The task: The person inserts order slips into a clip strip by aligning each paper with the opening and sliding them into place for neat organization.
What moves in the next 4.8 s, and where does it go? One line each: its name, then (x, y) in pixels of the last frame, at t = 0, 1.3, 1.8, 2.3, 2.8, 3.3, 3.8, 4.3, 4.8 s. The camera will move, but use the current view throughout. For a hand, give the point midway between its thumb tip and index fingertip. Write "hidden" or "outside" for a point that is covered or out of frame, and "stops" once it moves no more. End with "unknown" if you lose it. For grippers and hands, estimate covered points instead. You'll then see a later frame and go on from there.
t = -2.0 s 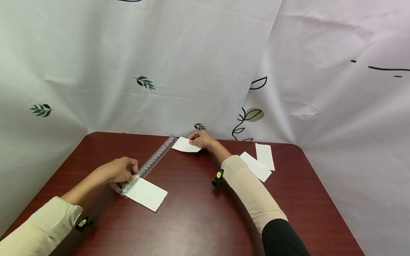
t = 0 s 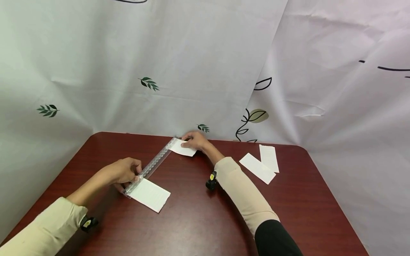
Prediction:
white paper slip: (183, 147) (180, 153) (177, 156) (175, 159) (173, 163) (171, 166) (168, 170) (165, 174) (164, 177)
right hand: (177, 144) (173, 149) (170, 151) (168, 154) (165, 157) (162, 160) (158, 164) (155, 168) (154, 169)

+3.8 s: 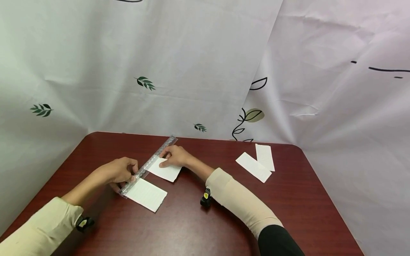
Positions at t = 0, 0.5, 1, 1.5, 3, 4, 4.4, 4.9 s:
white paper slip: (165, 169) (162, 174) (160, 176) stops
right hand: (155, 163) (152, 167) (150, 169) (149, 170) (157, 165) (183, 161) (192, 159) (205, 158)

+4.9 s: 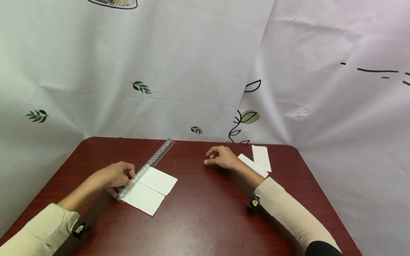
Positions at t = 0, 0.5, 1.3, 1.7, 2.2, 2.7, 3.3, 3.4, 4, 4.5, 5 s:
white paper slip: (252, 167) (252, 167) (252, 167) (252, 167) (250, 168) (250, 167) (249, 167) (249, 167) (247, 167) (244, 158) (239, 158)
right hand: (202, 160) (218, 159) (239, 161) (241, 162) (241, 163) (241, 163) (241, 164) (241, 164) (237, 161) (235, 152) (234, 149)

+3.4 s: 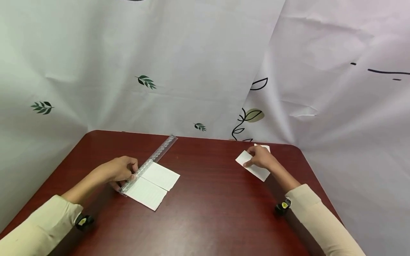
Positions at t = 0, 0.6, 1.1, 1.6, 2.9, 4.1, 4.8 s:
white paper slip: (252, 166) (250, 166) (248, 157) (243, 156) (224, 154) (209, 151) (200, 151)
right hand: (244, 162) (240, 159) (238, 151) (237, 147) (219, 146) (207, 145) (197, 143)

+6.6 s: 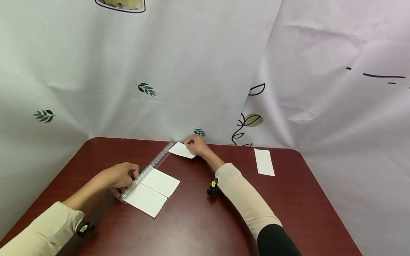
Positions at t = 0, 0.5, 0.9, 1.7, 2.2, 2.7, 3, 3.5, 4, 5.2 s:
white paper slip: (183, 150) (180, 151) (180, 152) (179, 156) (176, 160) (174, 164) (171, 165) stops
right hand: (182, 146) (178, 145) (175, 147) (172, 151) (170, 153) (166, 156) (164, 158) (162, 160) (162, 159) (201, 152)

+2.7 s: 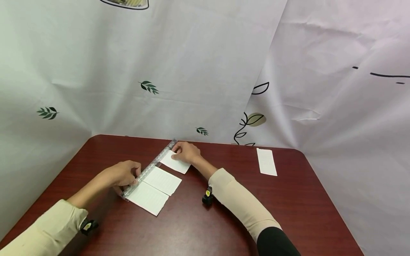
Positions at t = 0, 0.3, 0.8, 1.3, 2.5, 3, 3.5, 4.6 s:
right hand: (168, 155) (166, 156) (164, 158) (164, 157) (203, 151) (223, 151) (248, 152) (265, 158)

